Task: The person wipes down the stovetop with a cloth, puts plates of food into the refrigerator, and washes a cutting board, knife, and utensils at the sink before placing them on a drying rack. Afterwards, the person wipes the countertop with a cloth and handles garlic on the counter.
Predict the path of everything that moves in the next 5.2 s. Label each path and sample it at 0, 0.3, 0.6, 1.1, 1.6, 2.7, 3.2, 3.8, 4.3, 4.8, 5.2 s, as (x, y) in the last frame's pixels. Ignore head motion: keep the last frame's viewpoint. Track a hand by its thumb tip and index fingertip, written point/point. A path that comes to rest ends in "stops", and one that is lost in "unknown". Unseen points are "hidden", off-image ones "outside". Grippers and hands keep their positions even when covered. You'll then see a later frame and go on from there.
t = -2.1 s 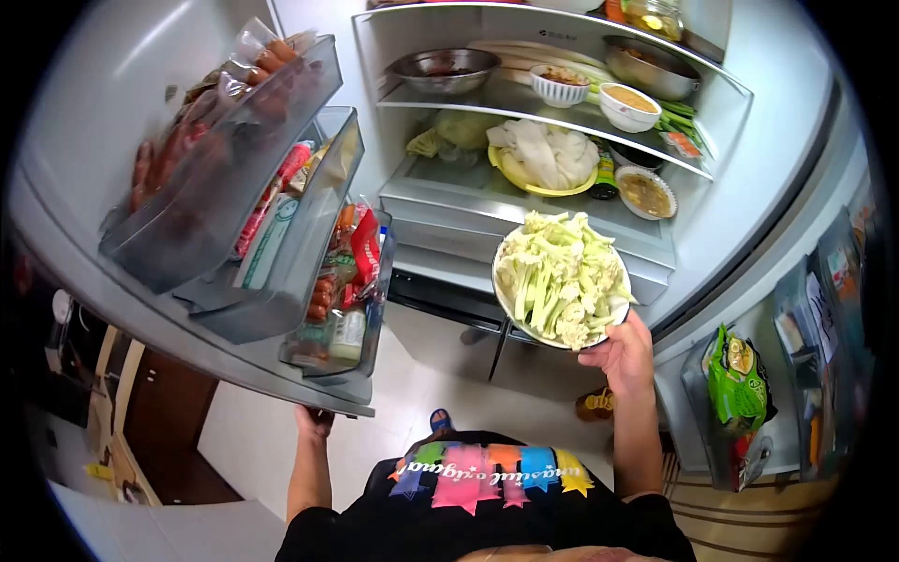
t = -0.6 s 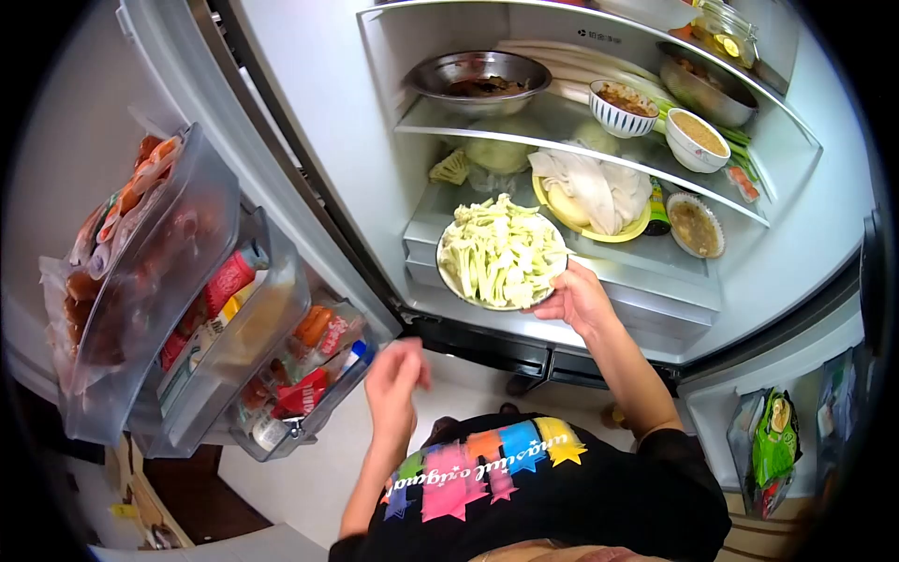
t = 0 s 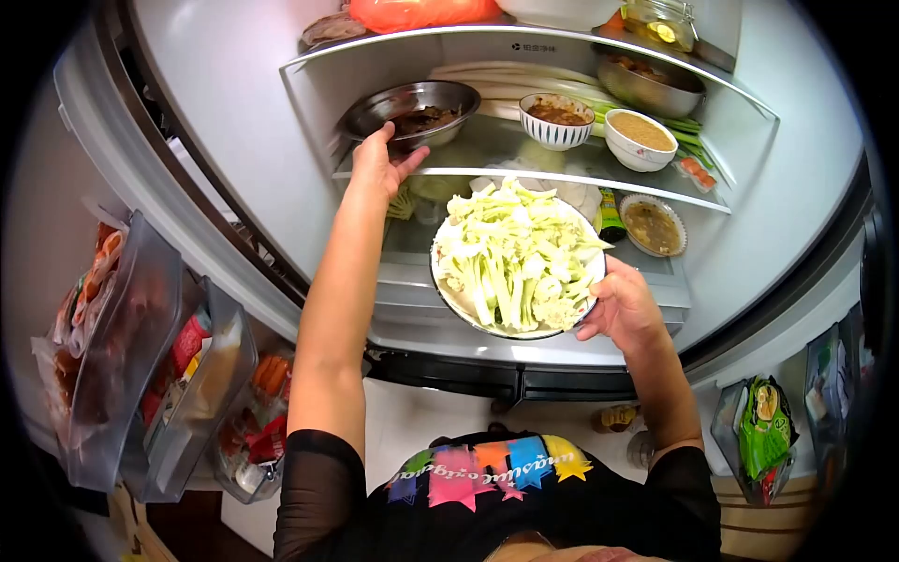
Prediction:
plate of cauliflower: (517, 261) (517, 191) (514, 135) (482, 97) (422, 83) (448, 48) (457, 52) (437, 66) (415, 71) (413, 77) (410, 80)
steel bowl of cooked leftovers: (410, 114) (410, 119) (405, 122) (395, 153) (391, 180) (394, 167) (411, 123) (403, 119) (400, 115) stops
left hand: (392, 122)/(397, 123) (382, 136)/(386, 137) (382, 145)/(388, 143) (357, 182)/(367, 179) (335, 214)/(352, 215) (338, 179)/(357, 185) (375, 120)/(385, 128) (370, 121)/(378, 128) (370, 122)/(378, 128) (371, 122)/(380, 126) (370, 113)/(381, 127)
right hand: (596, 286)/(573, 260) (606, 214)/(571, 198) (605, 154)/(564, 146) (560, 102)/(531, 111) (459, 82)/(448, 89) (469, 43)/(465, 46) (474, 45)/(471, 45) (458, 58)/(451, 63) (437, 58)/(435, 65) (431, 62)/(426, 67) (430, 65)/(429, 73)

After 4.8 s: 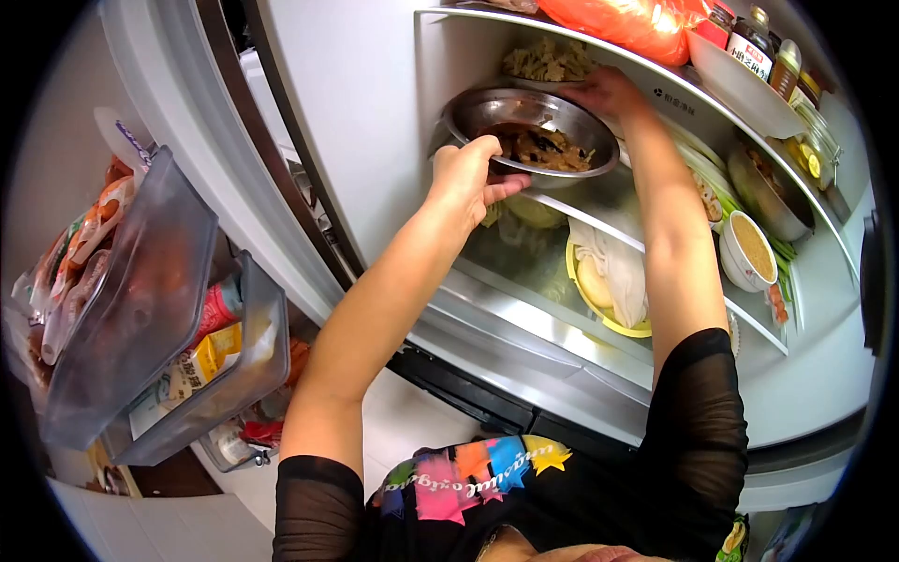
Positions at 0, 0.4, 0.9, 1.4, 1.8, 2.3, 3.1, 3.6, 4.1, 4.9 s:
steel bowl of cooked leftovers: (531, 133) (533, 136) (535, 138) (529, 130) (529, 122) (542, 114) hidden hidden hidden hidden
left refrigerator door: (133, 302) (133, 302) (133, 302) (133, 302) (184, 253) (209, 279) (492, 525) (596, 308) (488, 302) (350, 483)
right refrigerator door: (787, 527) (787, 527) (787, 527) (787, 527) (787, 527) (787, 527) (792, 477) (771, 504) (748, 524) (712, 536)
left hand: (498, 148)/(504, 148) (501, 134)/(504, 146) (499, 158)/(489, 174) (154, 556)/(113, 545) (92, 402)/(97, 383) (136, 389)/(148, 369) outside (730, 459)/(793, 455) unknown
right hand: (582, 65)/(571, 64) (581, 69)/(573, 74) (589, 74)/(590, 78) (556, 179)/(555, 162) (558, 180)/(568, 157) (591, 452)/(595, 461) outside/(687, 558) (670, 504)/(662, 499) (626, 455)/(614, 450) (519, 407)/(505, 404)

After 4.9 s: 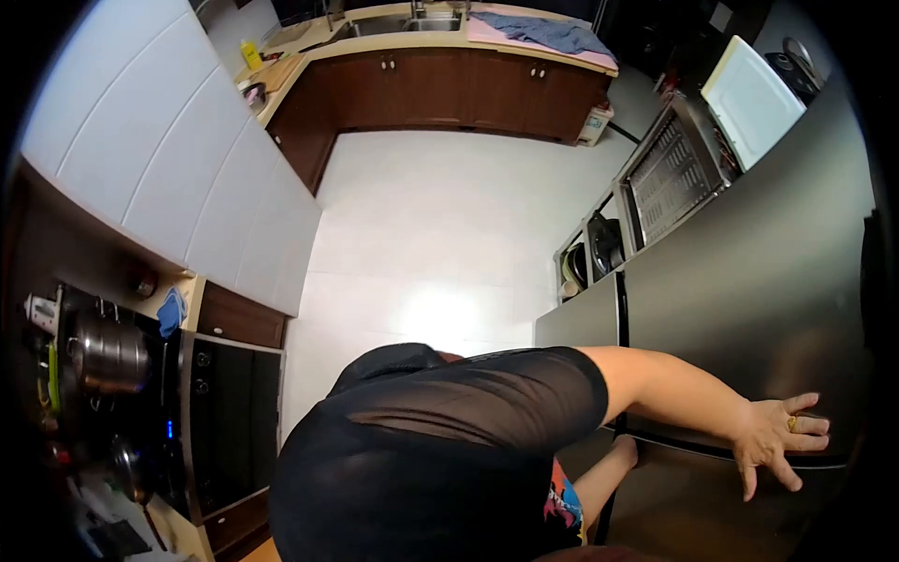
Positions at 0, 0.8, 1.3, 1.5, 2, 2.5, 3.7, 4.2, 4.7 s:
left refrigerator door: (751, 302) (742, 418) (742, 418) (742, 418) hidden hidden hidden hidden hidden
right refrigerator door: (716, 513) hidden outside outside hidden hidden hidden hidden hidden
wooden cutting board: (278, 73) (278, 73) (278, 73) (278, 73) (278, 73) (278, 73) (205, 49) (209, 65) (205, 59)
small green-handled knife: hidden hidden hidden hidden hidden (256, 98) (258, 90) (288, 82) (299, 86)
left hand: (738, 504)/(791, 489) (719, 462)/(753, 497) (580, 425)/(624, 441) (551, 378)/(598, 376) (337, 386)/(323, 380) (332, 448)/(321, 460) (240, 181)/(221, 202) (239, 185)/(222, 207) (237, 177)/(218, 199)
right hand: (653, 404)/(645, 398) (659, 444)/(654, 433) (644, 492)/(639, 484) (645, 513)/(638, 509) (580, 403)/(576, 409) (521, 241)/(518, 240) (281, 88)/(273, 84) (308, 80)/(307, 77) (199, 131)/(208, 133)

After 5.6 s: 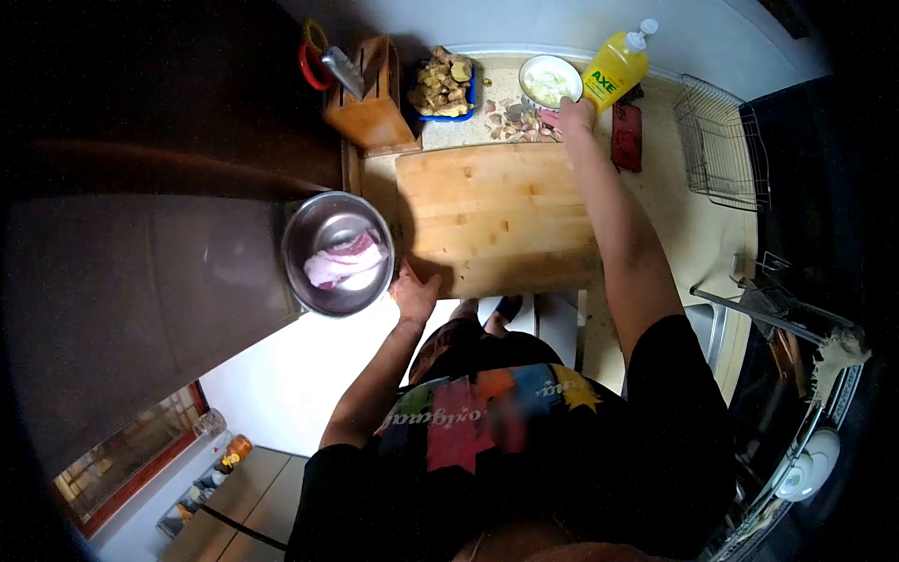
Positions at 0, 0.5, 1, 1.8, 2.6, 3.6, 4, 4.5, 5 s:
wooden cutting board: (497, 219) (502, 218) (514, 231) (658, 356) (734, 524) (726, 505) (724, 493) (728, 490) (735, 504)
left hand: (438, 278)/(399, 260) (439, 278)/(399, 259) (440, 270)/(405, 265) (552, 331)/(547, 282) (697, 446)/(714, 425) (685, 449)/(696, 436) (690, 437)/(696, 424) (696, 431)/(699, 421) (698, 442)/(703, 430)
right hand: (559, 98)/(563, 98) (570, 126)/(582, 123) (587, 223)/(607, 220) (646, 357)/(637, 354) (697, 458)/(698, 461) (705, 458)/(706, 444) (688, 416)/(690, 405) (678, 411)/(680, 402) (687, 406)/(694, 402)

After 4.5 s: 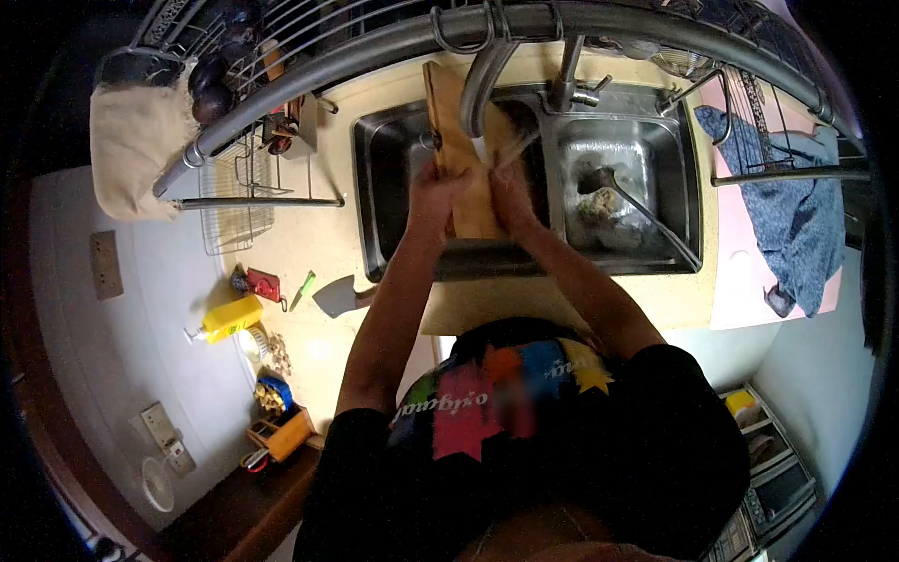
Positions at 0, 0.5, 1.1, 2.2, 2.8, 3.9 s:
wooden cutting board: (471, 155) (461, 167) (423, 173) (423, 204) (402, 233) (235, 372)
left hand: (467, 172)/(462, 157) (458, 192)/(452, 170) (413, 203)/(404, 181) (404, 288)/(385, 232) (364, 377)/(337, 340) (247, 475)/(207, 441)
right hand: (488, 163)/(485, 150) (487, 140)/(487, 119) (485, 208)/(483, 178) (440, 183)/(437, 150) (497, 124)/(455, 138) (504, 190)/(516, 198)

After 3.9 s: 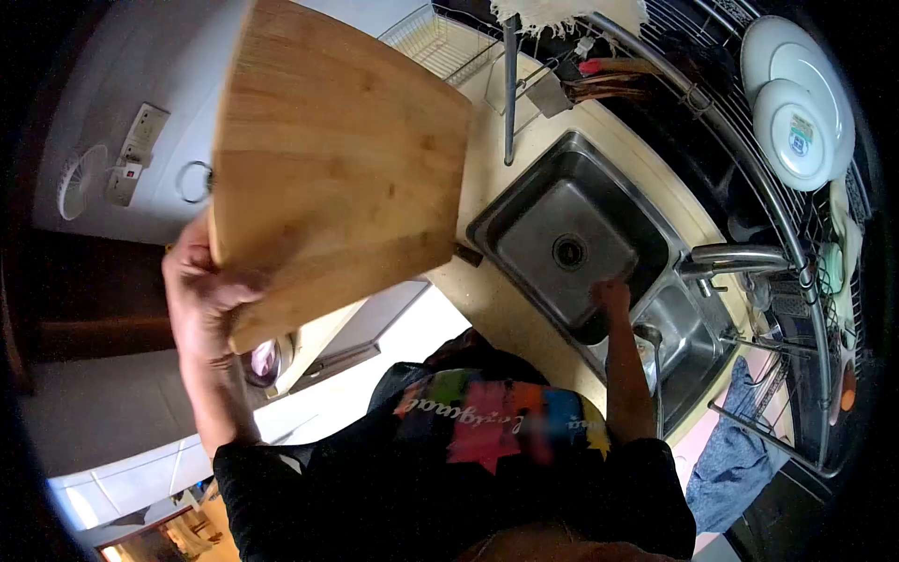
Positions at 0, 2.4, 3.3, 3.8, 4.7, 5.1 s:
wooden cutting board: (337, 169) (527, 55) stops
cleaver with dark handle: (468, 254) (537, 215) (718, 284) (719, 284) (776, 319) (744, 284)
left hand: (261, 295)/(247, 196) outside (650, 256)/(645, 255) (652, 255)/(646, 263) (675, 273)/(668, 233) (660, 270)/(655, 268)
right hand: (599, 278)/(598, 291) (535, 297)/(551, 295) (724, 283)/(726, 286) (726, 282)/(726, 286) (643, 327)/(645, 320) (632, 294)/(651, 275)

